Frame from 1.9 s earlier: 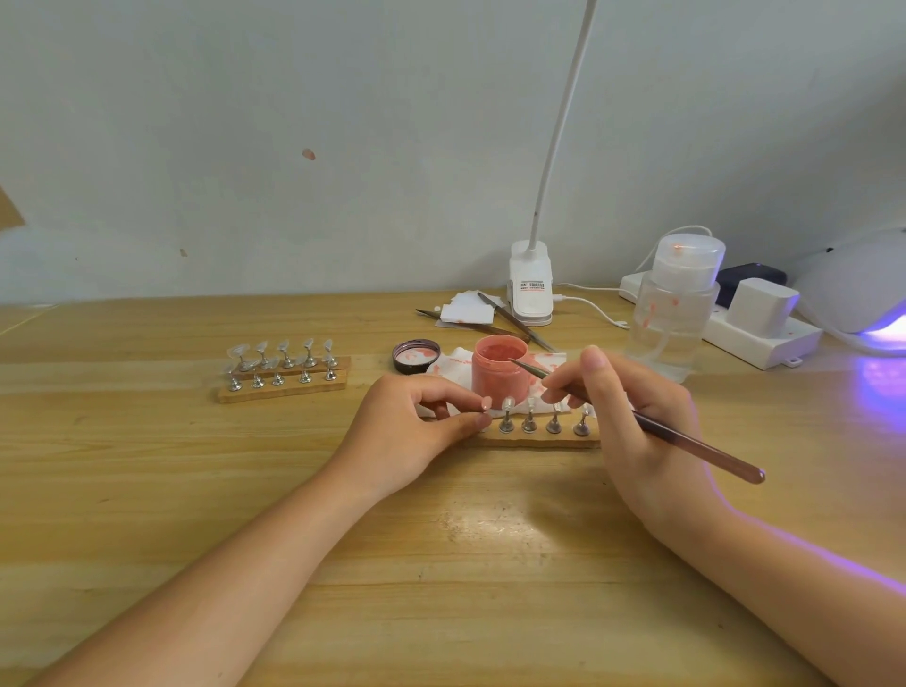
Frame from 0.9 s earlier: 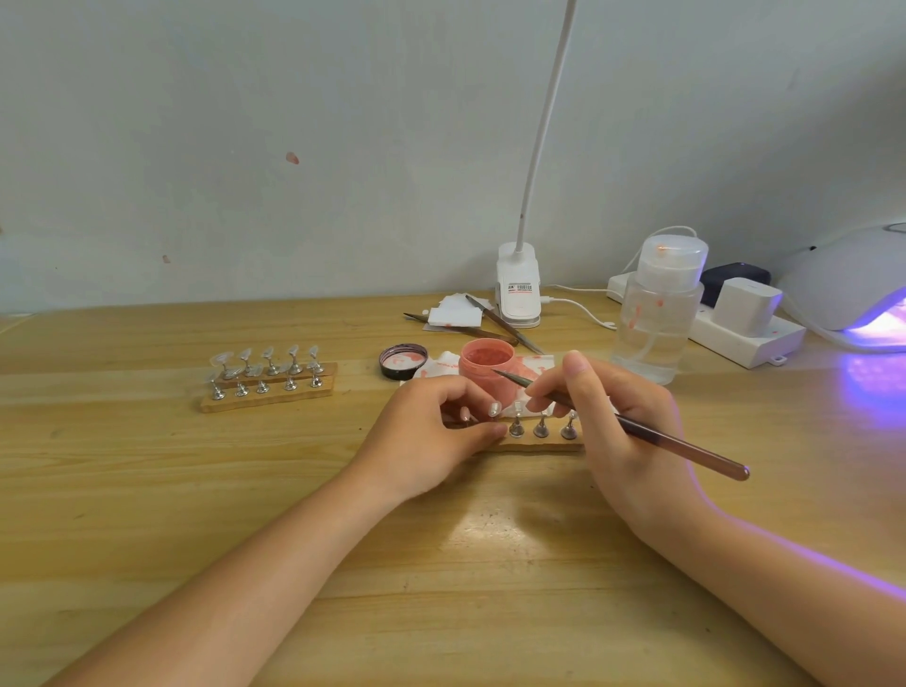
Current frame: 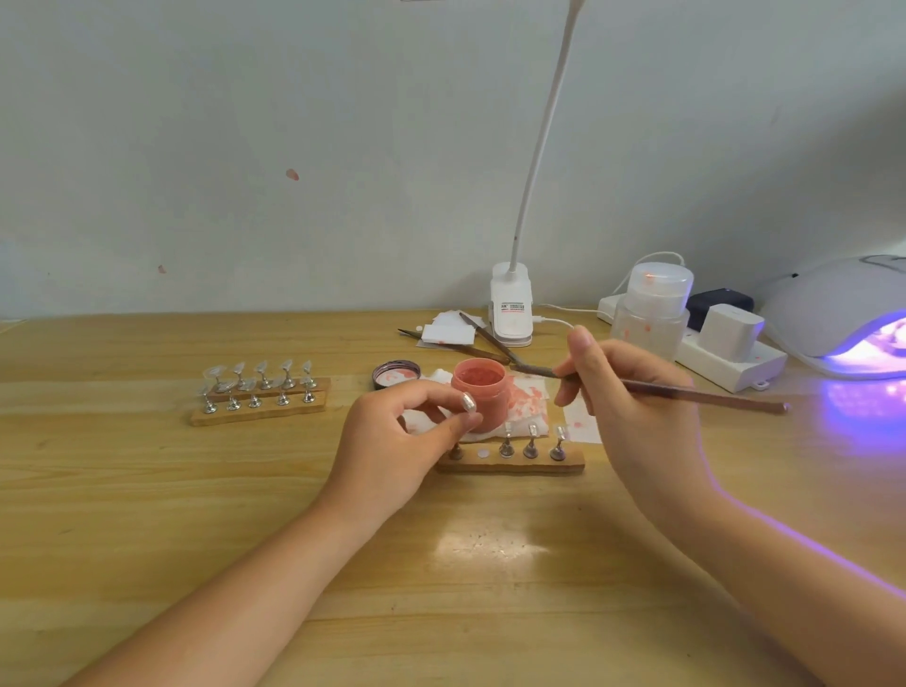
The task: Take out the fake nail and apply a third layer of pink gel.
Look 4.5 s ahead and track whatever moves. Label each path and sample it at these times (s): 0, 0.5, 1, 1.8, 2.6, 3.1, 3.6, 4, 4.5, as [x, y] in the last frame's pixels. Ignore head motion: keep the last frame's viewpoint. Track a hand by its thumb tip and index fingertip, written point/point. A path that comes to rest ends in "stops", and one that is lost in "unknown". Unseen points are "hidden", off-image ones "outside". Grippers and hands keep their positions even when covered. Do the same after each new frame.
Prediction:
brown-handled nail brush: [644, 388] [523, 319] [561, 304] [637, 449] [624, 469] [623, 458] [619, 456] [617, 456] [610, 455]
left hand: [481, 415]/[480, 409] [474, 418]/[480, 403] [472, 413]/[481, 402] [474, 405]/[482, 393] [471, 406]/[478, 388] [472, 411]/[474, 395] [472, 408]/[479, 387] stops
right hand: [576, 336]/[548, 377] [454, 325]/[504, 348] [495, 293]/[539, 327] [578, 368]/[518, 419] [562, 382]/[509, 431] [555, 378]/[505, 427] [548, 376]/[502, 428] [541, 384]/[501, 440] [537, 383]/[499, 432]

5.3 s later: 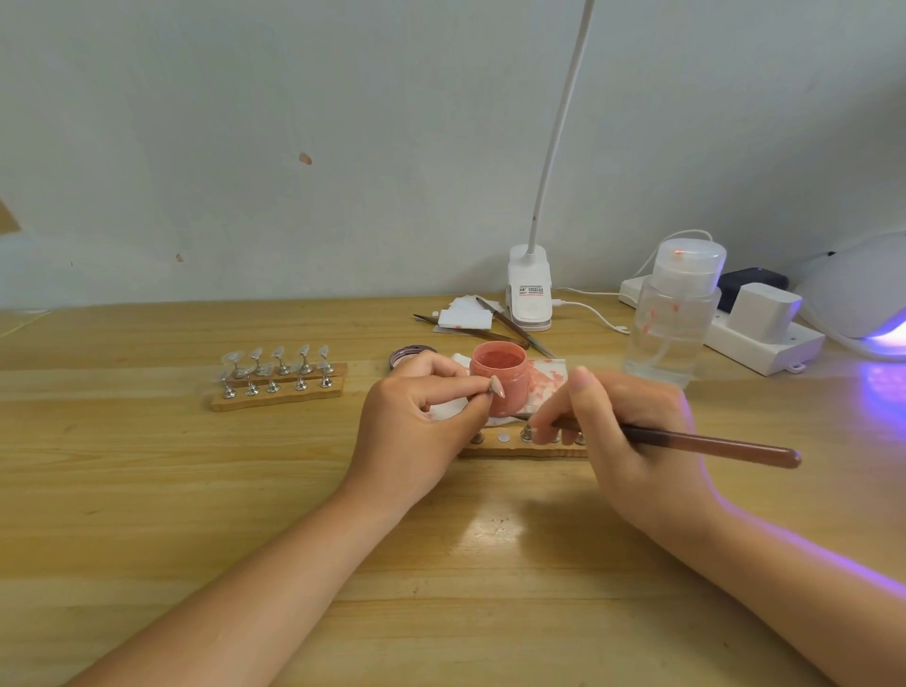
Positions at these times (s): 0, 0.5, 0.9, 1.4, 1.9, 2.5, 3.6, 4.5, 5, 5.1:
brown-handled nail brush: [651, 438] [646, 438] [639, 437] [637, 435] [644, 430] [658, 421] [646, 426] [678, 421] [672, 430] [648, 429]
right hand: [576, 366]/[526, 420] [570, 366]/[525, 421] [570, 360]/[522, 406] [568, 359]/[520, 405] [585, 354]/[533, 400] [591, 346]/[536, 400] [583, 352]/[526, 402] [603, 346]/[544, 410] [590, 356]/[536, 422] [585, 352]/[526, 403]

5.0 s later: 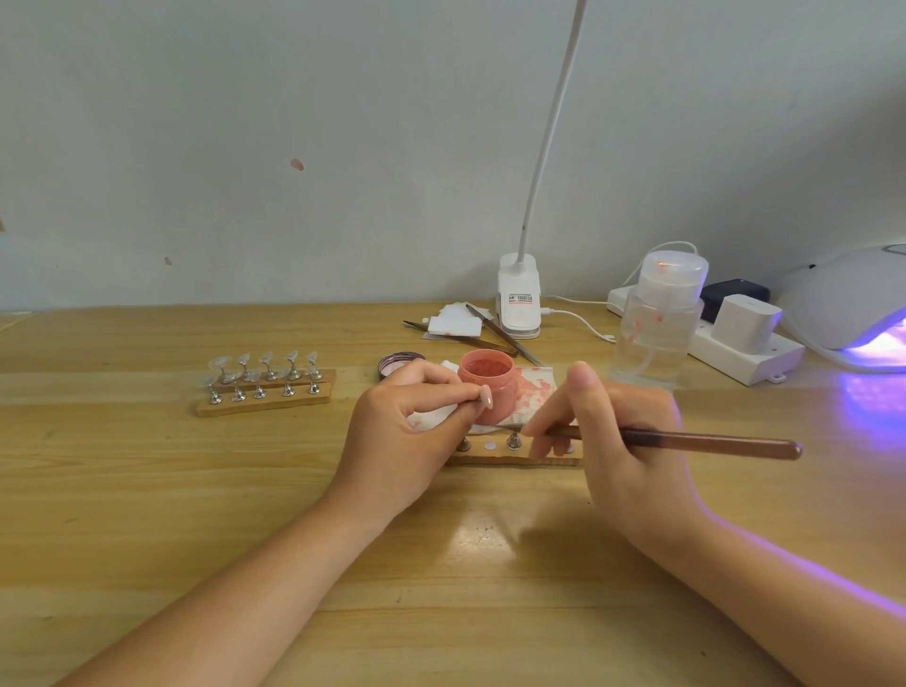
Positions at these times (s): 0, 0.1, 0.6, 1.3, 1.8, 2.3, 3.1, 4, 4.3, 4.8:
brown-handled nail brush: [651, 439] [628, 439] [642, 442] [637, 436] [621, 451] [636, 455] [615, 425] [568, 441] [553, 451] [573, 449]
fake nail on metal holder: [486, 398] [485, 396] [486, 398] [485, 399] [475, 396] [476, 395] [475, 393] [498, 407] [490, 428] [490, 433]
left hand: [486, 402]/[496, 382] [484, 402]/[496, 383] [482, 405]/[497, 383] [485, 403]/[496, 388] [476, 396]/[480, 385] [473, 399]/[478, 391] [481, 394]/[488, 382] [523, 442]/[495, 396] [508, 456]/[489, 409] [502, 457]/[486, 415]
right hand: [573, 366]/[519, 431] [568, 361]/[510, 411] [561, 361]/[518, 419] [563, 368]/[519, 431] [559, 371]/[511, 414] [559, 377]/[511, 438] [523, 371]/[527, 367] [483, 418]/[501, 396] [473, 433]/[494, 415] [497, 433]/[514, 410]

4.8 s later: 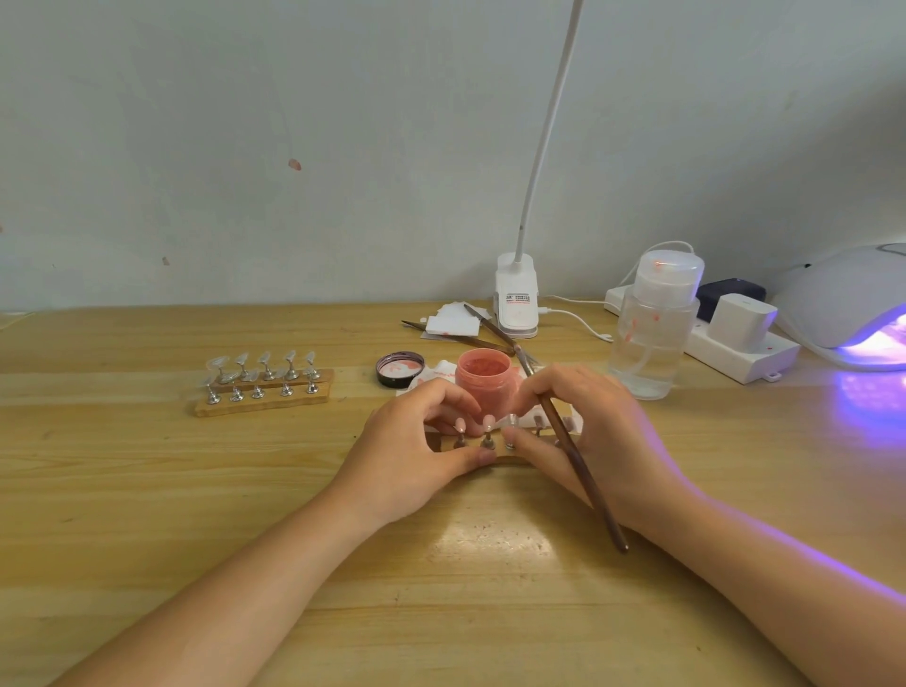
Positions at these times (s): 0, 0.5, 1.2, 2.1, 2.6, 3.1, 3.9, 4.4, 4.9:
brown-handled nail brush: [571, 448] [567, 452] [621, 329] [564, 282] [596, 293] [627, 411] [622, 428] [627, 422] [633, 418]
fake nail on metal holder: [512, 431] [504, 415] [477, 393] stops
left hand: [500, 457]/[483, 414] [533, 442]/[509, 409] [485, 401]/[496, 394] [473, 403]/[485, 395] [473, 403]/[486, 390] [474, 401]/[487, 386] [471, 402]/[484, 385] [476, 401]/[485, 376] [481, 402]/[488, 389]
right hand: [494, 432]/[512, 409] [486, 425]/[502, 400] [564, 277]/[515, 326] [509, 256]/[530, 297] [545, 263]/[561, 309] [539, 341]/[523, 378] [561, 353]/[506, 399] [566, 340]/[512, 392] [579, 342]/[517, 404]

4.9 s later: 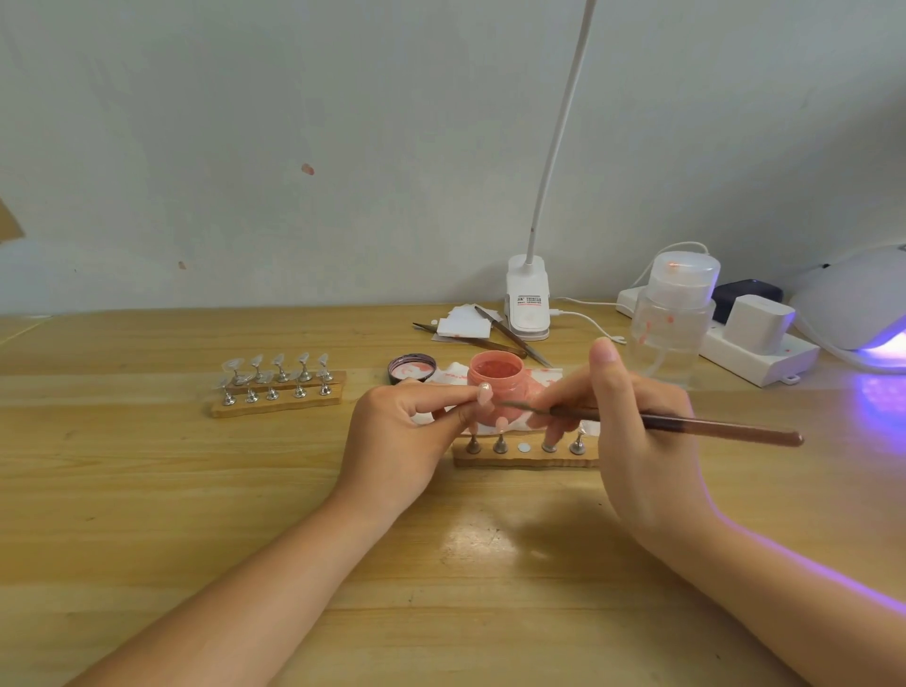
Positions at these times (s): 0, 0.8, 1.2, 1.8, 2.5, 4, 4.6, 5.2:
brown-handled nail brush: [650, 421] [644, 438] [629, 435] [637, 440] [626, 437] [639, 425] [630, 423] [624, 435]
right hand: [594, 344]/[531, 406] [559, 360]/[519, 416] [562, 366]/[515, 416] [555, 370]/[515, 427] [550, 365]/[512, 415] [571, 343]/[524, 397] [574, 352]/[518, 396] [548, 362]/[511, 417]

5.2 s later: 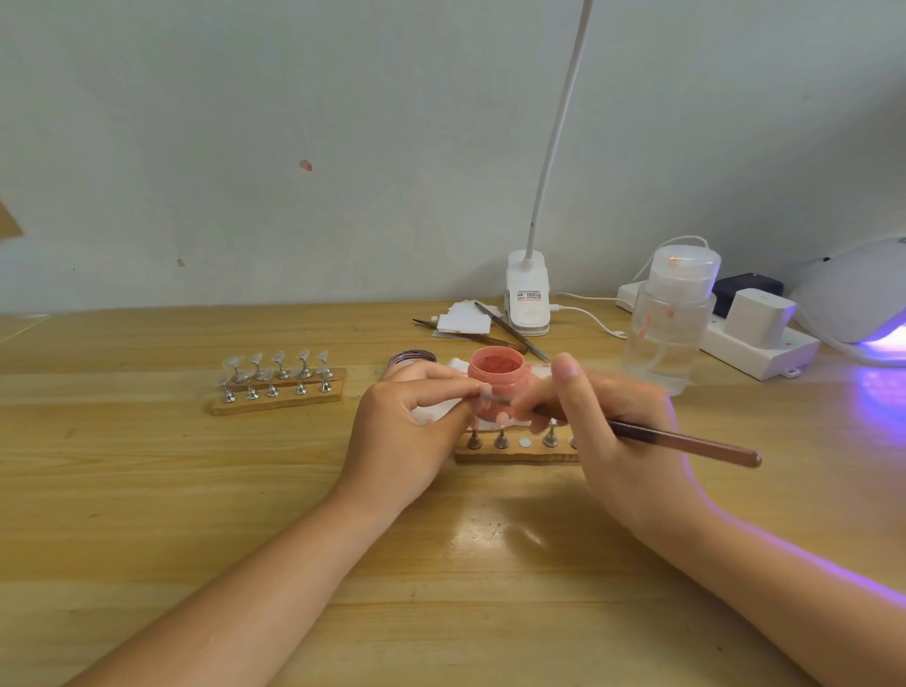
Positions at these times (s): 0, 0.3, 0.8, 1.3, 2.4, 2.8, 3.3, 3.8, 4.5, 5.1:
brown-handled nail brush: [626, 429] [632, 439] [620, 441] [615, 438] [623, 432] [643, 418] [639, 420] [631, 436] [669, 410] [583, 418]
fake nail on metal holder: [484, 395] [486, 395] [487, 394] [488, 393] [489, 392] [488, 393] [489, 394] [484, 393] [481, 391] [506, 404]
left hand: [483, 398]/[496, 383] [483, 398]/[496, 383] [478, 400]/[489, 387] [480, 399]/[490, 385] [481, 398]/[494, 379] [492, 396]/[498, 382] [485, 401]/[496, 385] [487, 396]/[492, 392] [486, 392]/[497, 381] [515, 417]/[519, 393]
right hand: [549, 357]/[512, 413] [553, 361]/[516, 419] [550, 370]/[510, 415] [550, 370]/[508, 409] [562, 360]/[516, 408] [576, 351]/[527, 412] [567, 344]/[522, 410] [568, 357]/[517, 401] [643, 320]/[553, 368] [509, 409]/[500, 379]

